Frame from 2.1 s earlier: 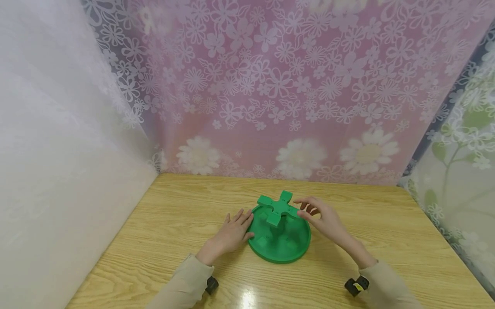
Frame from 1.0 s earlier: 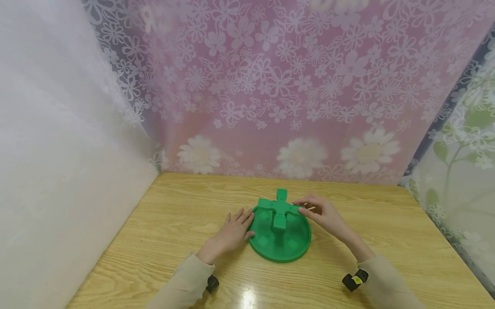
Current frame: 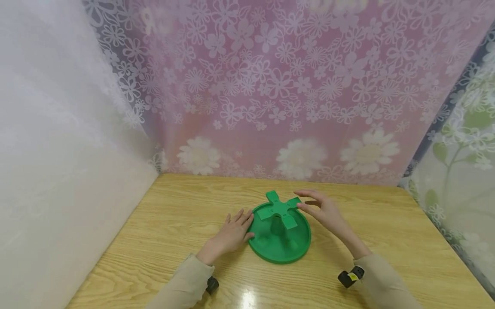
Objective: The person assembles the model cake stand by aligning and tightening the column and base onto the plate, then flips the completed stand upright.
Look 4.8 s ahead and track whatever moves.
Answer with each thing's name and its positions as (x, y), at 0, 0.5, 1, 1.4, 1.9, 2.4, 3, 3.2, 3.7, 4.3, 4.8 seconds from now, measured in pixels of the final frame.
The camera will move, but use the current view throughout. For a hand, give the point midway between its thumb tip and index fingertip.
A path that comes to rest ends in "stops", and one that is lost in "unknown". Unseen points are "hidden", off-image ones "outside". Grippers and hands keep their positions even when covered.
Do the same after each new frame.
right hand: (302, 199) (300, 213) (298, 220) (302, 201) (296, 203) (298, 220) (304, 204) (300, 199) (298, 201) (299, 220) (304, 202)

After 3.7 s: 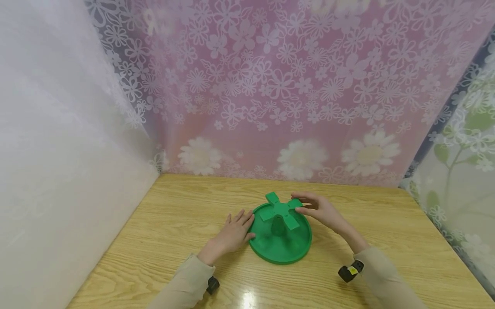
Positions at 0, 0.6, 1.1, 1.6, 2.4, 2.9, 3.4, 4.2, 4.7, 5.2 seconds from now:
right hand: (299, 202) (300, 221) (305, 202) (293, 200) (302, 218) (304, 217) (301, 211) (297, 211) (297, 212) (306, 210)

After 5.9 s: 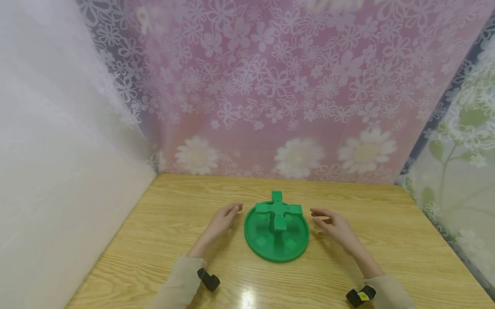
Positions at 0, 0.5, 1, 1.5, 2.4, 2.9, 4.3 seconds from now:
green cross-shaped base with column: (278, 209) (278, 209) (278, 209) (279, 209) (277, 196) (278, 185) (281, 168)
round green plate: (277, 233) (277, 233) (277, 233) (277, 232) (277, 224) (279, 217) (282, 197)
left hand: (246, 206) (248, 215) (255, 222) (253, 222) (253, 213) (253, 207) (254, 199)
right hand: (316, 213) (313, 221) (308, 226) (309, 227) (310, 215) (315, 211) (322, 201)

